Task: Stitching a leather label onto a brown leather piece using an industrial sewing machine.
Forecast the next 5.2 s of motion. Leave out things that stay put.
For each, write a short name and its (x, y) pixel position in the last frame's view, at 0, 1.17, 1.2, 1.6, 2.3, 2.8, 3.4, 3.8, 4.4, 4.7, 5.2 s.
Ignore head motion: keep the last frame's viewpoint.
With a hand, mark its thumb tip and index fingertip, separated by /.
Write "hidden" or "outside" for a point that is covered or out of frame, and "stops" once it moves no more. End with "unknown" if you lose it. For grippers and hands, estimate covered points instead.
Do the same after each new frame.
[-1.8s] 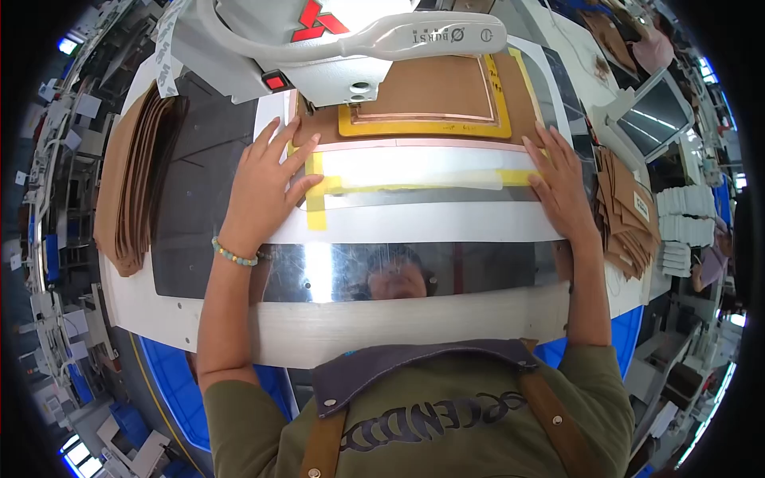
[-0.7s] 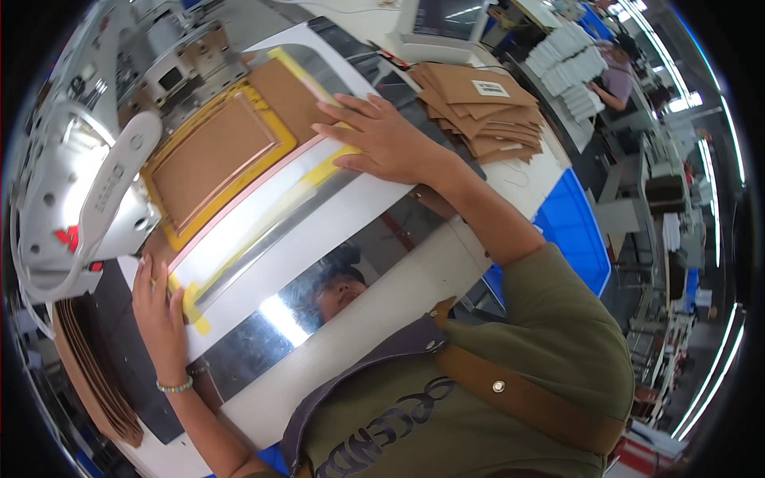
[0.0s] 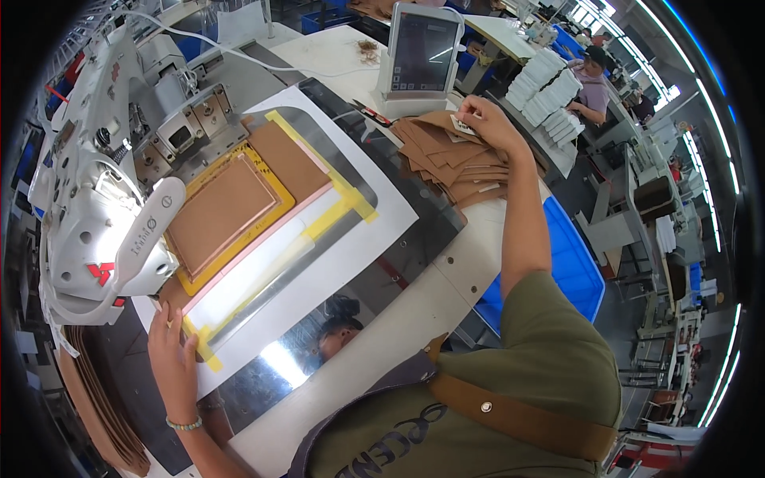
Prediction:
large brown leather panel: (233, 215) (233, 215) (233, 215) (233, 215) (233, 215) (233, 215) (233, 215) (242, 271) (250, 297) (263, 283) (267, 285)
small brown leather piece with white label: (454, 127) (210, 221) (211, 220) (217, 200) (220, 197) (217, 195) (225, 236) (232, 260) (243, 260) (244, 255) (248, 255)
left hand: (187, 340)/(174, 310) (179, 270)/(178, 248) (181, 265)/(182, 242) (150, 285)/(147, 268) (175, 248)/(175, 228) (162, 252)/(163, 237) (165, 264)/(166, 249) (161, 290)/(160, 280) (187, 320)/(187, 305) (224, 313)/(219, 283) (243, 306)/(232, 267)
right hand: (454, 117)/(463, 120) (214, 219)/(205, 220) (214, 219)/(204, 221) (212, 255)/(193, 267) (214, 255)/(196, 267) (209, 250)/(195, 263) (205, 238)/(190, 240) (207, 251)/(193, 257) (238, 257)/(226, 256) (299, 216)/(275, 211) (297, 218)/(274, 212)

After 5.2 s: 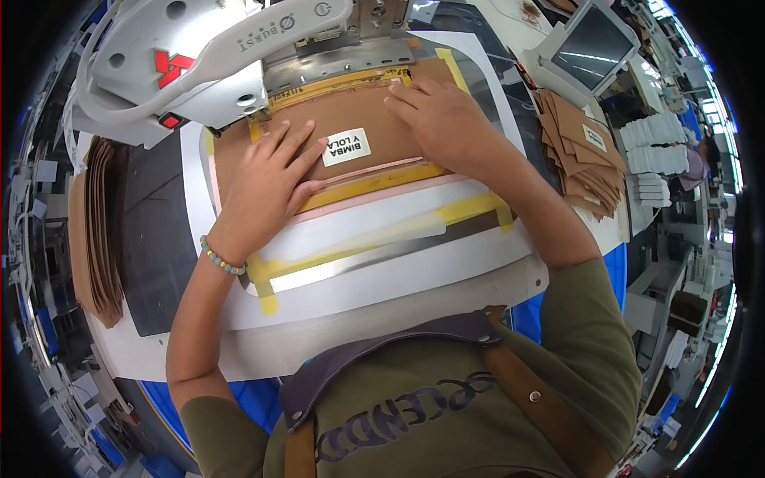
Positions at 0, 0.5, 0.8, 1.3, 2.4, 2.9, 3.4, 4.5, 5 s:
large brown leather panel: (353, 173) (342, 175) (347, 170) (324, 167) (274, 174) (247, 148) (245, 138) (258, 127) (255, 124)
small brown leather piece with white label: (344, 134) (341, 134) (332, 134) (304, 141) (259, 157) (242, 157) (247, 155) (238, 120) (236, 115)
left hand: (312, 184)/(322, 139) (322, 176)/(317, 138) (326, 173)/(325, 135) (326, 174)/(324, 135) (254, 180)/(258, 150) (277, 215)/(288, 180) (280, 216)/(291, 178) (272, 144)/(276, 118) (193, 152)/(193, 131)
right hand: (415, 123)/(394, 105) (414, 123)/(389, 102) (398, 123)/(380, 107) (366, 127)/(345, 111) (376, 147)/(358, 133) (328, 172)/(297, 164) (337, 169)/(307, 158) (681, 165)/(649, 24) unknown

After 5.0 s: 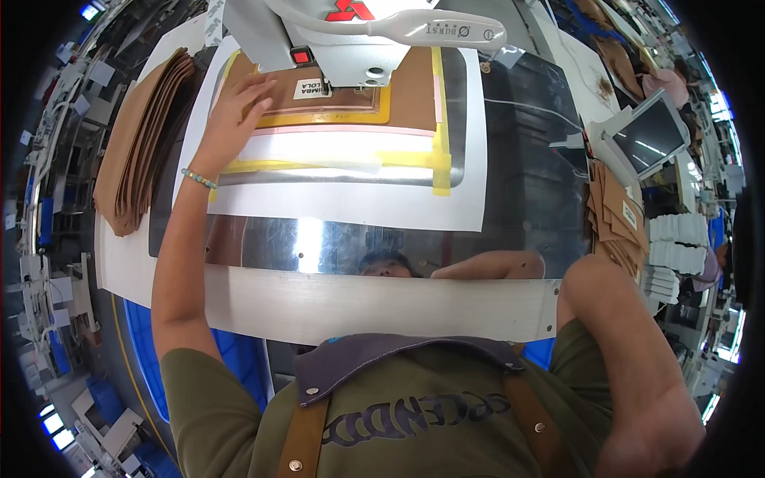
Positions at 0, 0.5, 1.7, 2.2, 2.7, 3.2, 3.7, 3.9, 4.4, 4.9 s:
large brown leather panel: (335, 102) (327, 105) (399, 101) (179, 157) (166, 313) (193, 353) hidden hidden hidden hidden
small brown leather piece with white label: (313, 88) (309, 92) (425, 86) (168, 148) (167, 334) (192, 362) hidden hidden hidden hidden
translucent white strip: hidden hidden hidden hidden hidden hidden hidden (393, 166) (395, 159) (377, 146)
left hand: (268, 104)/(274, 86) (225, 111)/(220, 92) (316, 103)/(322, 88) (89, 213)/(82, 195) (179, 386)/(164, 379) (164, 379)/(153, 378) (308, 167)/(316, 144) (359, 168)/(362, 139) (345, 166)/(344, 147) (345, 153)/(342, 150)

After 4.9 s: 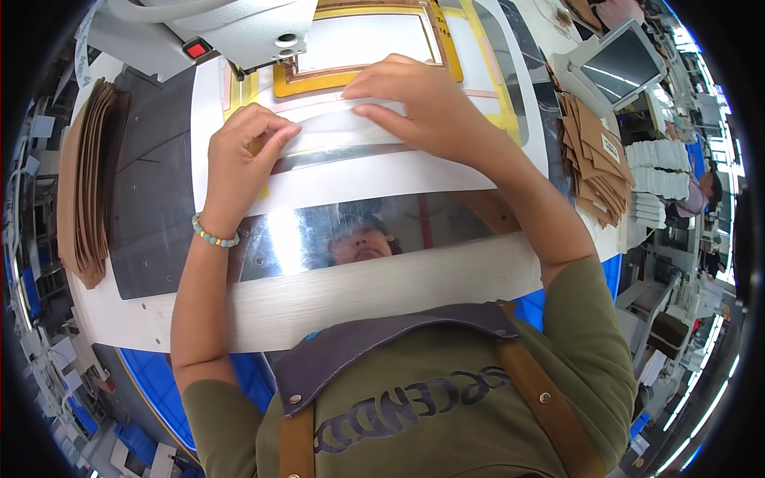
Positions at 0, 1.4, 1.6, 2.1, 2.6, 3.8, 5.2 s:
translucent white strip: (325, 116) (386, 91) (396, 58) (390, 65) (372, 68) hidden hidden
left hand: (292, 131)/(289, 128) (294, 130)/(279, 95) (291, 131)/(277, 92) unknown
right hand: (363, 109)/(351, 95) (331, 64)/(325, 59) (388, 39)/(380, 34) (414, 42)/(408, 41) (427, 64)/(419, 54) (319, 62)/(307, 66) (433, 56)/(414, 53)

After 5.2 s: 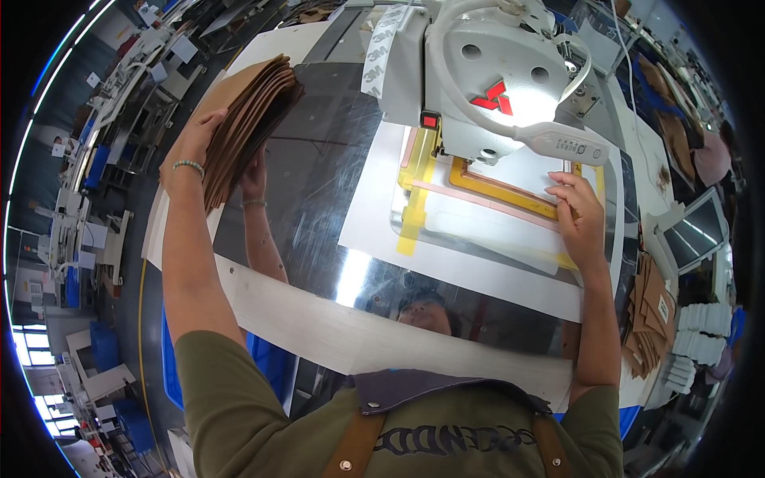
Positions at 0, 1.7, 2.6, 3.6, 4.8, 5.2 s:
large brown leather panel: (227, 108) (412, 170) (348, 161) (410, 162) (540, 182) (540, 180)
left hand: (223, 111)/(227, 112) (317, 181)/(332, 167) (245, 200)/(249, 192) (281, 172)/(287, 164) (404, 201)/(421, 171) (400, 192)/(416, 166)
right hand: (564, 200)/(552, 192) (517, 232)/(520, 235) (479, 146)/(462, 139) (486, 220)/(493, 228) (575, 260)/(585, 233) (579, 258)/(588, 232)

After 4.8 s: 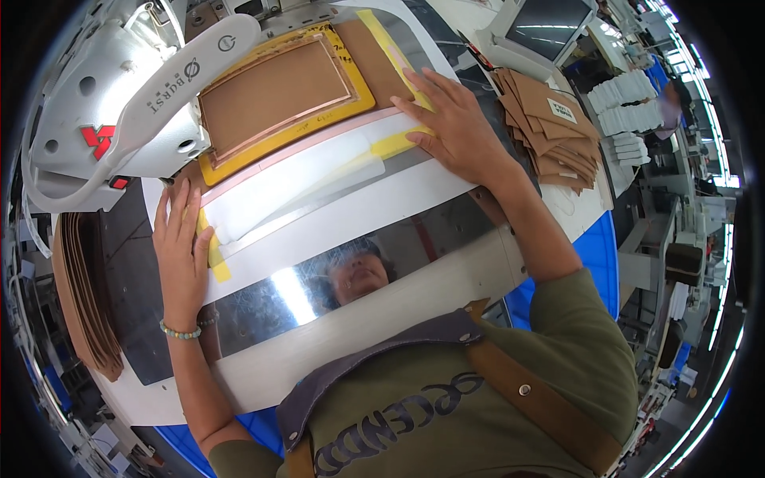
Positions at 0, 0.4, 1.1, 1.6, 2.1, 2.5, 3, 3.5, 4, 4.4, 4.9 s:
large brown leather panel: (287, 102) (283, 100) (260, 114) (270, 108) (284, 104) (267, 140) stops
left hand: (203, 226)/(196, 189) (193, 224)/(188, 190) (203, 228)/(193, 195) (205, 230)/(194, 200) (194, 227)/(189, 199) (179, 225)/(173, 199) (180, 213)/(177, 187) (181, 207)/(179, 180) stops
right hand: (407, 135)/(401, 99) (409, 129)/(403, 96) (418, 125)/(412, 96) (417, 124)/(409, 98) (410, 128)/(405, 99) (442, 268)/(421, 254) (439, 346)/(430, 329) (433, 322)/(415, 300) (437, 315)/(416, 296) (433, 314)/(424, 302) (439, 315)/(421, 300)

